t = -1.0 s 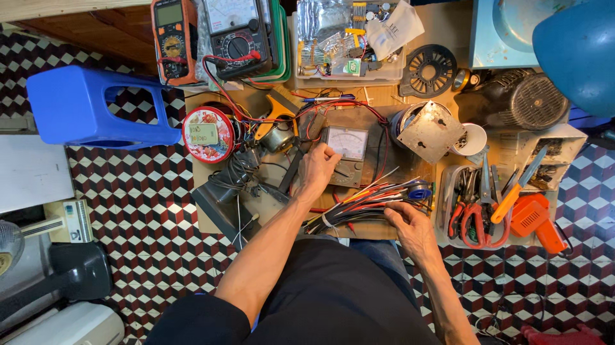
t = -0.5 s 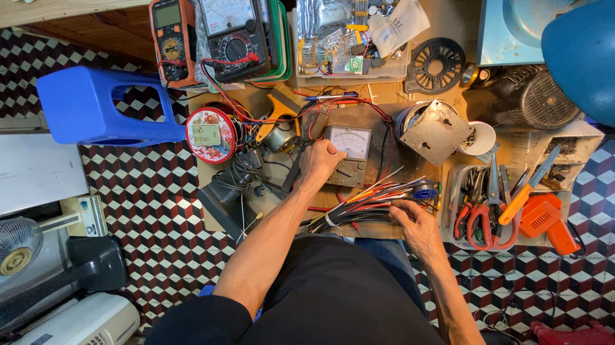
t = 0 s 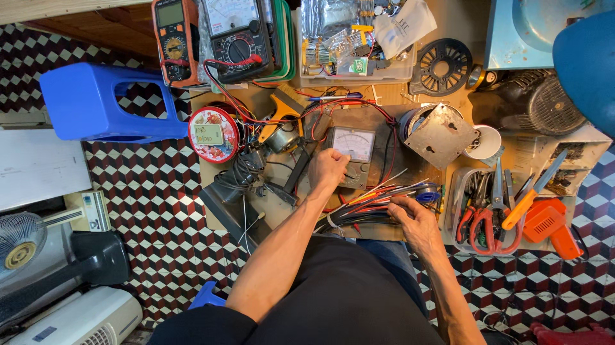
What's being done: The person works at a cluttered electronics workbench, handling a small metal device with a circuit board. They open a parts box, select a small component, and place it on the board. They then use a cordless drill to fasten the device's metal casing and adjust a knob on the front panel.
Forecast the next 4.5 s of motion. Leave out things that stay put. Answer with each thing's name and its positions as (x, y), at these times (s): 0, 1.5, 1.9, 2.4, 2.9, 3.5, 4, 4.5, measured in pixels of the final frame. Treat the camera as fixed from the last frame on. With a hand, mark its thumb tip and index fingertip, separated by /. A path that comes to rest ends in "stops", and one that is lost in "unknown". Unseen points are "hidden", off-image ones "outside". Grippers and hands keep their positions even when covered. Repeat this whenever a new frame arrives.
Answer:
orange-handled knife: (534, 191) (561, 219) (412, 180) (371, 163) (369, 161) (357, 159) stops
left hand: (349, 156)/(344, 164) (325, 171)/(326, 172) (354, 175)/(334, 143) (350, 178)/(337, 148) stops
right hand: (392, 207)/(392, 200) (560, 240)/(553, 241) (440, 200)/(448, 185) (388, 164)/(395, 156) (384, 161)/(391, 154) (364, 162)/(374, 160) (366, 164)/(370, 156) (362, 158)/(374, 154)

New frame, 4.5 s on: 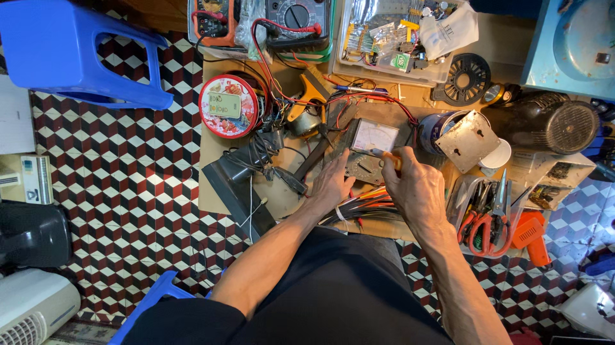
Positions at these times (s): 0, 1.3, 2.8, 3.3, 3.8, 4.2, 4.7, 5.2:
orange-handled knife: (388, 157) (483, 216) (475, 202) stops
small grey analog multimeter: (372, 151) (368, 146) (358, 153) (362, 150) (360, 151) (360, 153) (360, 152) (364, 149)
left hand: (354, 180)/(345, 148) (349, 176)/(337, 146) (351, 171)/(352, 166) (360, 168)/(361, 163) (355, 172)/(364, 170) (352, 173)/(363, 172) (357, 174)/(363, 170) (335, 223)/(336, 201)
right hand: (386, 159)/(396, 157) (513, 231)/(502, 222) (398, 268)/(402, 262) (397, 267)/(400, 262) (385, 283)/(389, 278) (384, 288)/(387, 282) (389, 281)/(393, 274) (378, 227)/(384, 217)

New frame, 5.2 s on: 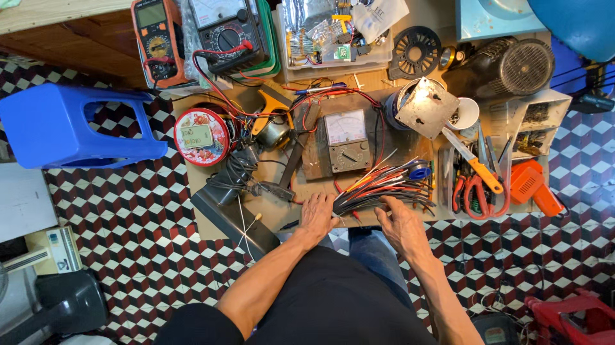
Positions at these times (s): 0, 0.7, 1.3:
tied bundle of multicolored wire sleeves: (375, 190) (362, 185) (356, 192)
left hand: (339, 218)/(334, 197) (330, 183)/(324, 166) (332, 163)/(326, 162)
right hand: (377, 211)/(382, 200) (367, 183)/(373, 179) (338, 156)/(341, 148)

